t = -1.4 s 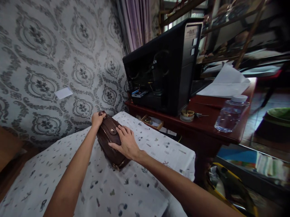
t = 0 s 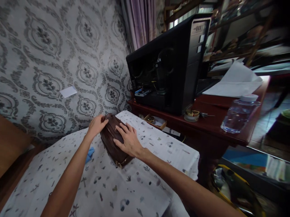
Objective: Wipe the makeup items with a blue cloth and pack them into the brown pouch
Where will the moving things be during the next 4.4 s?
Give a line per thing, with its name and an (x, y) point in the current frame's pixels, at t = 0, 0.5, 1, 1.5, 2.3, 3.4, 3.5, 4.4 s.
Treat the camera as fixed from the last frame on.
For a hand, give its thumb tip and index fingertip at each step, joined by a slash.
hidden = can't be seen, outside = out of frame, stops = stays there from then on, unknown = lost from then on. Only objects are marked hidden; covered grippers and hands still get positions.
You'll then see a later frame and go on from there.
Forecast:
brown leather pouch: (115, 141) (116, 141) (118, 142) (116, 140) (118, 140) (121, 140) stops
left hand: (108, 120)/(106, 121) (113, 117)/(112, 116) (115, 115)/(113, 119) (105, 121)/(101, 125) (109, 128)/(107, 131) (117, 122)/(116, 125) (113, 123)/(112, 123) (114, 129)/(114, 127)
right hand: (114, 141)/(115, 127) (114, 140)/(116, 126) (119, 135)/(122, 126) (119, 139)/(120, 130) (120, 140)/(122, 127) (122, 145)/(126, 129) (122, 146)/(126, 129) (131, 140)/(132, 128)

